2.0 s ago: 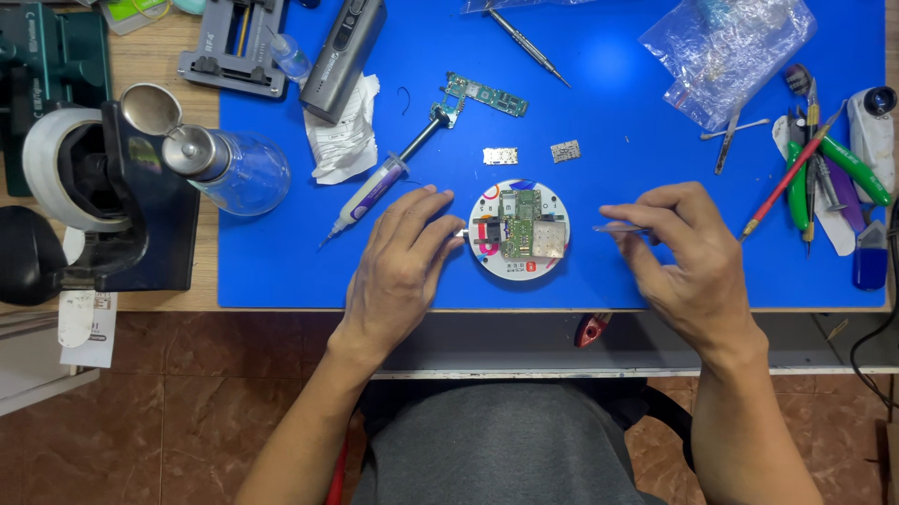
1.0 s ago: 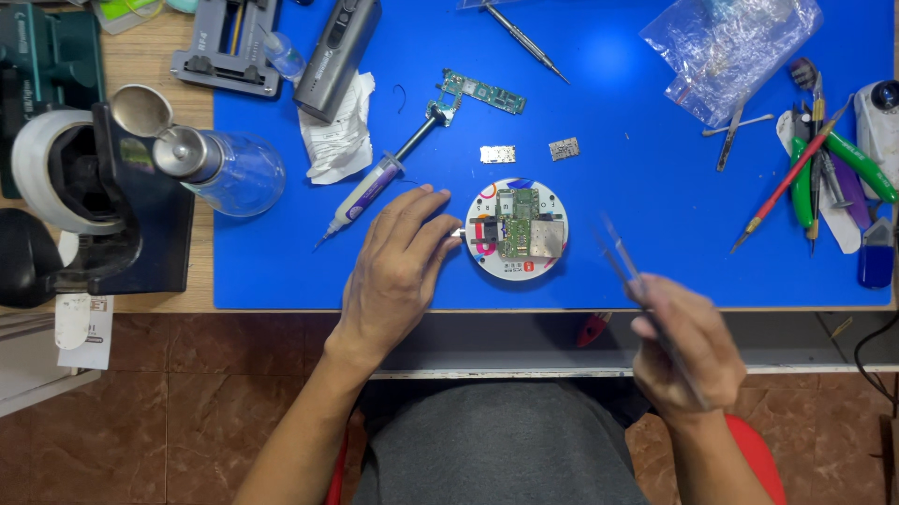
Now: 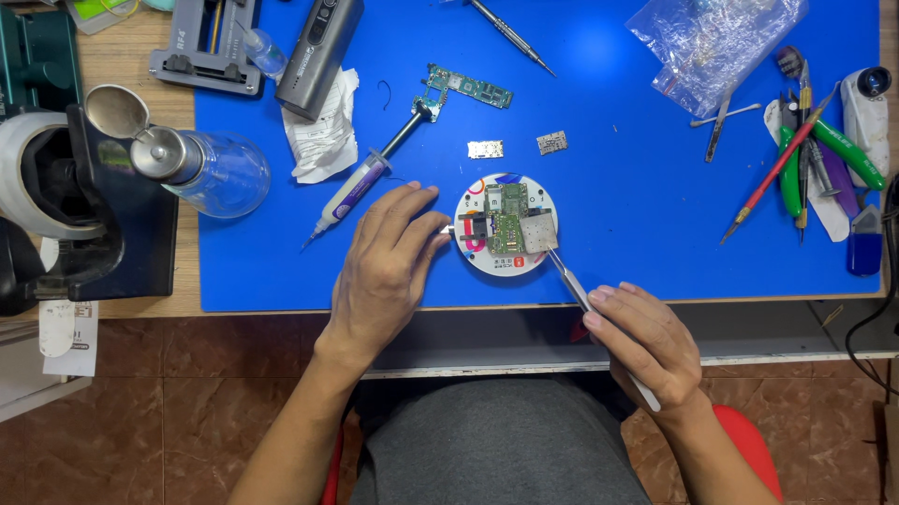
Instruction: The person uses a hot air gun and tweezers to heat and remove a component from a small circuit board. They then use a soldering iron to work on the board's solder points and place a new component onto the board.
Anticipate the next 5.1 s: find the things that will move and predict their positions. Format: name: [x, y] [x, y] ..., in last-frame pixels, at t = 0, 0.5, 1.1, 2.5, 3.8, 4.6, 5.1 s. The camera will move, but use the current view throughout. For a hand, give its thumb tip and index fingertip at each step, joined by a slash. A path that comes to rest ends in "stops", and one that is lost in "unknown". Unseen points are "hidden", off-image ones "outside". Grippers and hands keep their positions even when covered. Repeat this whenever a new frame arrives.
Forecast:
long metal tweezers: [601, 328] [691, 307] [688, 159] [640, 158] stops
flux syringe with purple label and black plunger: [371, 170] [371, 170] [371, 170] [666, 210] [624, 215] [621, 214] [622, 221]
right hand: [603, 323]/[591, 318] [685, 337]/[684, 309] [670, 164]/[634, 155] [885, 205]/[707, 244] [685, 197]/[644, 251] [692, 204]/[641, 252] [705, 207]/[640, 250]

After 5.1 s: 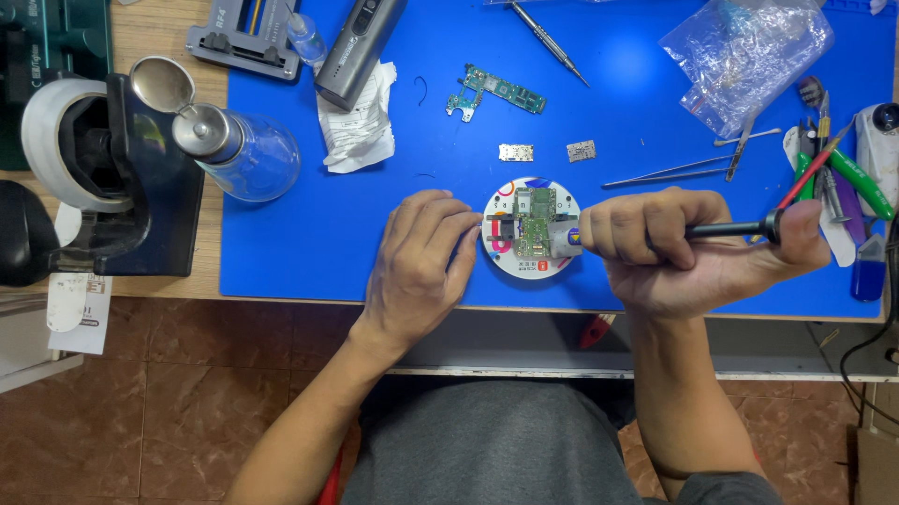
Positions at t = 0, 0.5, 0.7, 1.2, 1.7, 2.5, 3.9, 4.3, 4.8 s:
flux syringe with purple label and black plunger: [657, 233] [657, 233] [655, 233] [656, 228] [653, 226] [655, 237] [720, 183] [635, 180] [749, 243]
right hand: [780, 223]/[690, 261] [800, 219]/[681, 257] [803, 218]/[681, 256] [796, 216]/[682, 261] [806, 213]/[681, 249] [806, 226]/[681, 261] [703, 205]/[726, 153] [637, 200]/[632, 166] outside/[756, 273]

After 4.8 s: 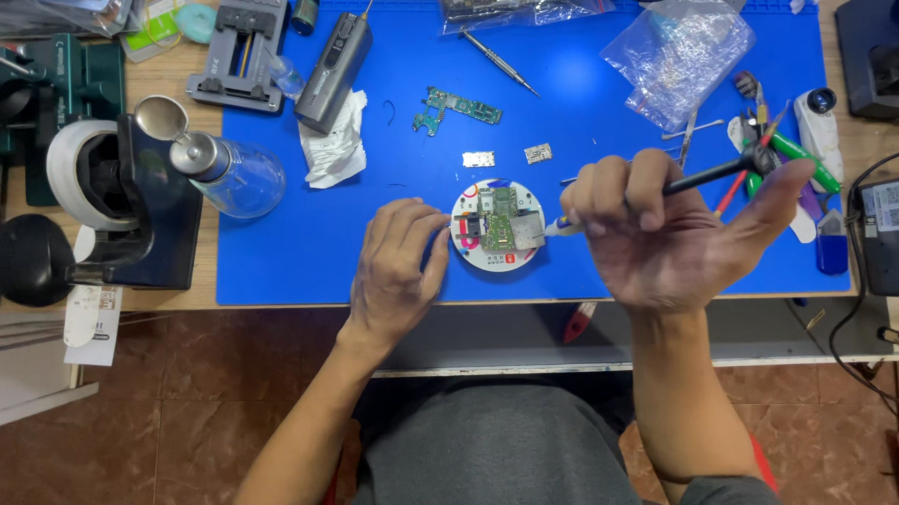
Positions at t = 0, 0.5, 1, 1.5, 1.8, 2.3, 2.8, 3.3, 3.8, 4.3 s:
flux syringe with purple label and black plunger: [643, 196] [587, 210] [578, 210] [575, 209] [580, 207] [577, 215] [577, 213] [573, 216] [574, 214] [583, 209]
right hand: [794, 180]/[658, 224] [704, 181]/[613, 235] [685, 180]/[603, 239] [679, 177]/[599, 237] [686, 175]/[608, 235] [681, 183]/[602, 242] [678, 183]/[602, 241] [675, 185]/[600, 243] [674, 182]/[601, 241] [685, 179]/[609, 236]

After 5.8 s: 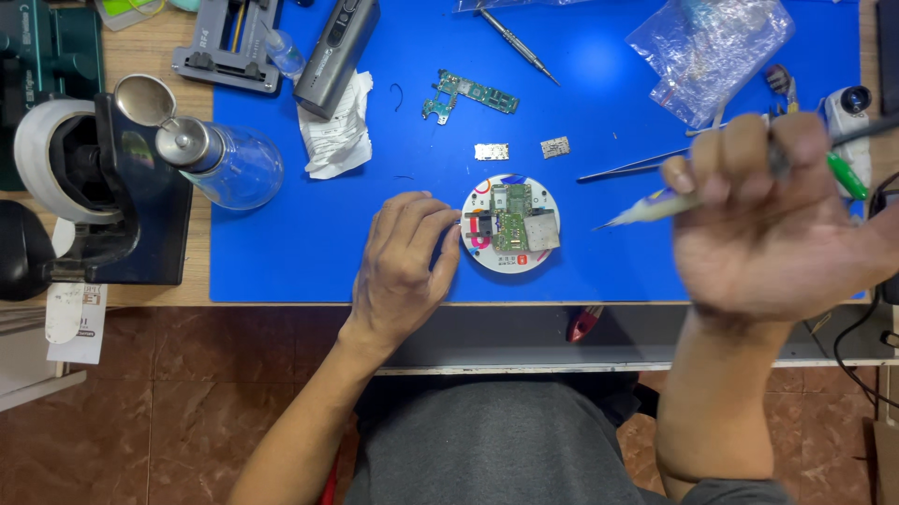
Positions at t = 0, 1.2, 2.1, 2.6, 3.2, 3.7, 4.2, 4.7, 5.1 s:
long metal tweezers: [642, 164] [642, 164] [642, 164] [648, 154] [420, 196] [392, 203] [402, 199] [412, 210] [406, 214]
flux syringe with purple label and black plunger: [744, 171] [524, 122] [532, 118] stops
black and teal hot air gun: hidden hidden outside outside [796, 287] [753, 219] [733, 208] [741, 215] [743, 215]
left hand: [455, 227]/[454, 216] [456, 232]/[457, 221] [560, 201]/[567, 175] [626, 152]/[638, 137] [431, 207]/[421, 192] [379, 208]/[384, 191] [413, 207]/[388, 185] [432, 222]/[409, 199] [436, 227]/[395, 203]
right hand: outside/[784, 164] [517, 129]/[513, 105] outside unknown

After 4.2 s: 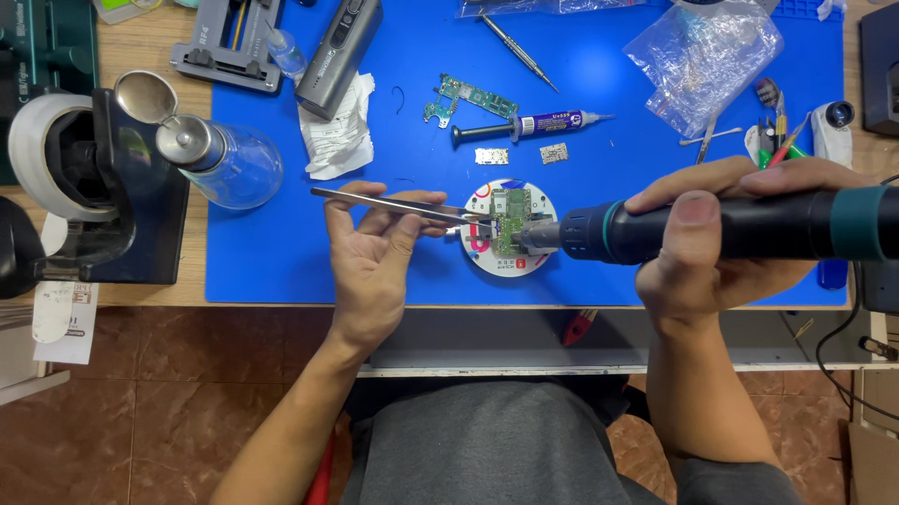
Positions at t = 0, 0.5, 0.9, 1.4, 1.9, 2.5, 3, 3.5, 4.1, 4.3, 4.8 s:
long metal tweezers: [402, 208] [412, 219] [406, 223] [411, 227] [415, 229] stops
black and teal hot air gun: [730, 229] [737, 235] [740, 236] [742, 242] [748, 243] [745, 257] [745, 260] [745, 258] [740, 259] [739, 245] [730, 239]
left hand: [413, 216]/[388, 193] [431, 231]/[410, 208] [435, 235]/[395, 211] [441, 241]/[399, 221] [443, 244]/[408, 219] [444, 244]/[418, 217] stops
right hand: [690, 187]/[755, 176] [697, 194]/[767, 192] [690, 198]/[762, 189] [697, 202]/[769, 197] [706, 200]/[774, 198] [702, 219]/[770, 213] [698, 220]/[766, 215] [699, 219]/[769, 213] [690, 223]/[763, 217] [686, 210]/[766, 200] [676, 199]/[758, 194]

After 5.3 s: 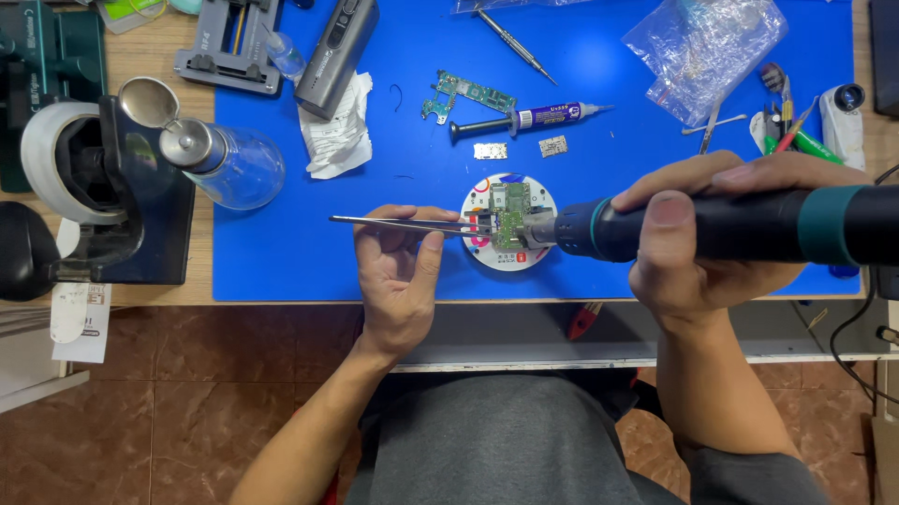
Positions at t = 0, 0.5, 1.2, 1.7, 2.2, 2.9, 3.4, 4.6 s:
right hand: [662, 188]/[744, 185] [666, 198]/[746, 187] [663, 207]/[743, 194] [665, 210]/[743, 196] [668, 208]/[746, 199] [678, 196]/[756, 185] [675, 196]/[750, 182] [670, 193]/[747, 185]

